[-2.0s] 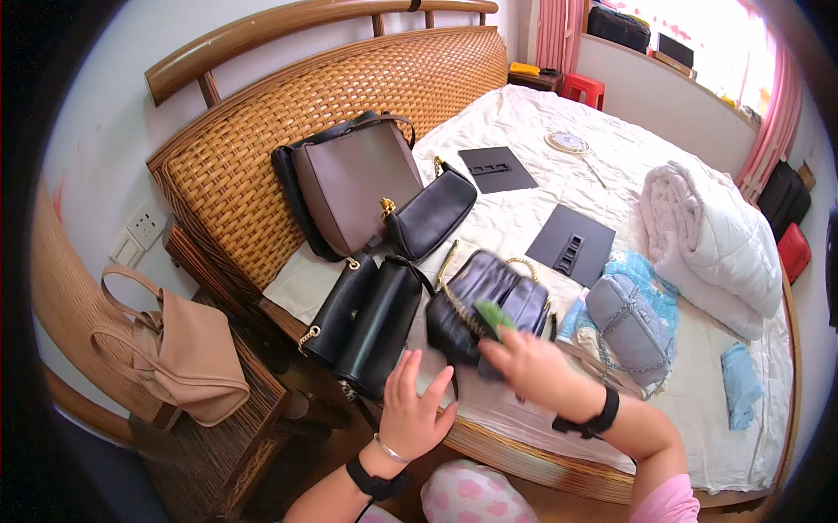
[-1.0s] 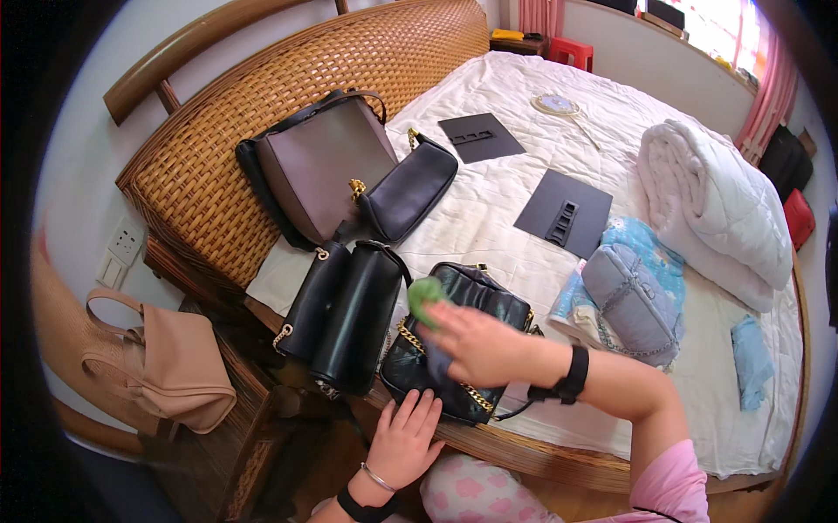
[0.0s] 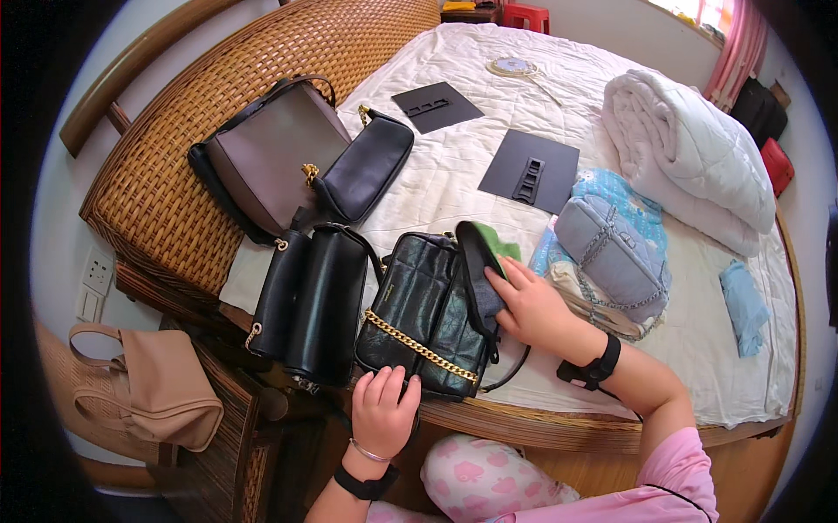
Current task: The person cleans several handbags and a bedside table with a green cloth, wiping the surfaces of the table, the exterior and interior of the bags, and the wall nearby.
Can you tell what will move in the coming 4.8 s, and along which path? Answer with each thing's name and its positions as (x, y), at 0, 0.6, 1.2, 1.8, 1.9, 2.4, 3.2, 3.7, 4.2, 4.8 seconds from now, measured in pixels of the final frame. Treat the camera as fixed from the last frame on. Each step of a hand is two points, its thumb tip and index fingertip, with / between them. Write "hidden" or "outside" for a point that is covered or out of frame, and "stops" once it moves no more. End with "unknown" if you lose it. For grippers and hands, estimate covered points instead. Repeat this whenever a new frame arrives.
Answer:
green and dark grey cloth: (484, 268) (448, 243) (488, 264) (372, 337) (371, 322) (379, 332) (424, 356) (410, 310) (405, 233) (415, 375)
black quilted handbag with gold chain: (427, 314) (407, 298) (381, 313) (371, 305) (370, 302) (359, 299) (393, 287) (373, 243) (374, 254) (381, 273)
left hand: (410, 395)/(414, 381) (381, 377)/(374, 364) (357, 398)/(342, 380) (391, 389)/(333, 340) (388, 382)/(336, 341) (380, 376)/(330, 340) (394, 363)/(345, 315) (362, 274)/(329, 260) (355, 293)/(334, 287) (371, 324)/(337, 307)
right hand: (497, 317)/(482, 280) (478, 306)/(446, 275) (495, 260)/(492, 220) (397, 371)/(366, 331) (392, 348)/(365, 303) (393, 378)/(361, 333) (431, 347)/(410, 313) (408, 330)/(404, 296) (418, 264)/(407, 238) (445, 371)/(421, 353)

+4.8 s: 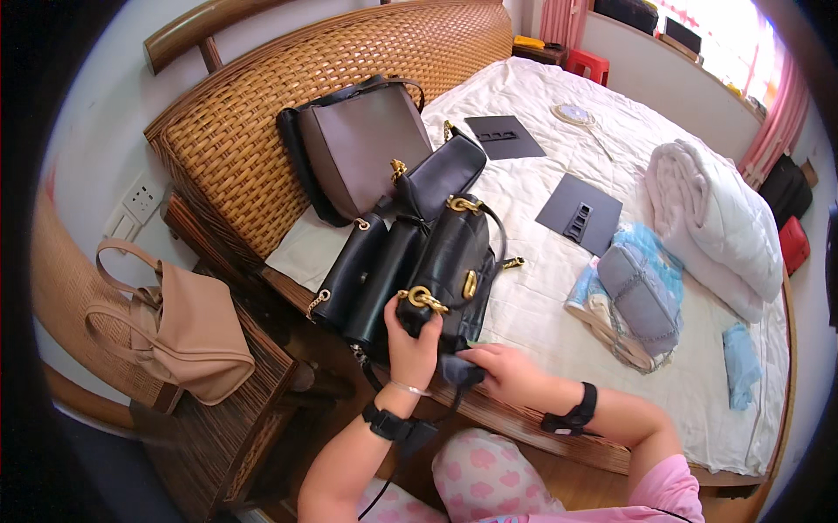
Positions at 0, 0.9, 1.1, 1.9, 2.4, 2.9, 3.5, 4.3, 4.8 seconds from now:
green and dark grey cloth: (460, 369) (488, 346) (523, 271) (536, 283) (446, 403) (311, 280) (238, 287) (280, 322) (302, 339)
black quilted handbag with gold chain: (449, 272) (479, 330) (483, 332) (498, 345) (486, 341) stops
left hand: (435, 314)/(402, 293) (474, 396)/(495, 382) (478, 400)/(501, 385) (479, 416)/(475, 375) (429, 408)/(412, 386) (132, 258)/(134, 262) (145, 261)/(143, 243) (145, 248)/(154, 229) (278, 382)/(270, 356)
right hand: (486, 369)/(470, 349) (501, 349)/(476, 322) (532, 290)/(518, 260) (517, 287)/(523, 279) (426, 380)/(412, 340) (212, 115)/(233, 102) (178, 223)/(176, 200) (279, 309)/(285, 309) (330, 375)/(335, 373)

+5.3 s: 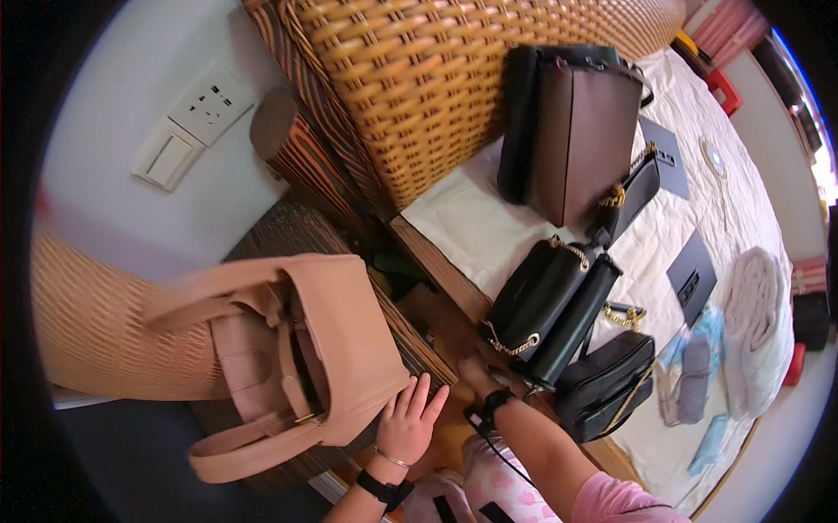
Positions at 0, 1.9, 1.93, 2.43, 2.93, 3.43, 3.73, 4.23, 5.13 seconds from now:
green and dark grey cloth: (397, 272) (510, 465) (518, 471) (549, 358) (395, 41) (387, 50) (362, 58) (328, 70) (316, 186)
left hand: (460, 405)/(475, 380) (499, 458)/(496, 422) (507, 462)/(503, 427) (518, 498)/(463, 512) outside outside outside (327, 16)/(291, 8) (289, 175)/(286, 154)
right hand: (486, 342)/(485, 333) (553, 493)/(535, 463) (570, 502)/(553, 471) (746, 280)/(736, 161) outside (520, 152)/(511, 74) (531, 195)/(519, 131) (463, 204)/(449, 156) (480, 226)/(465, 191)

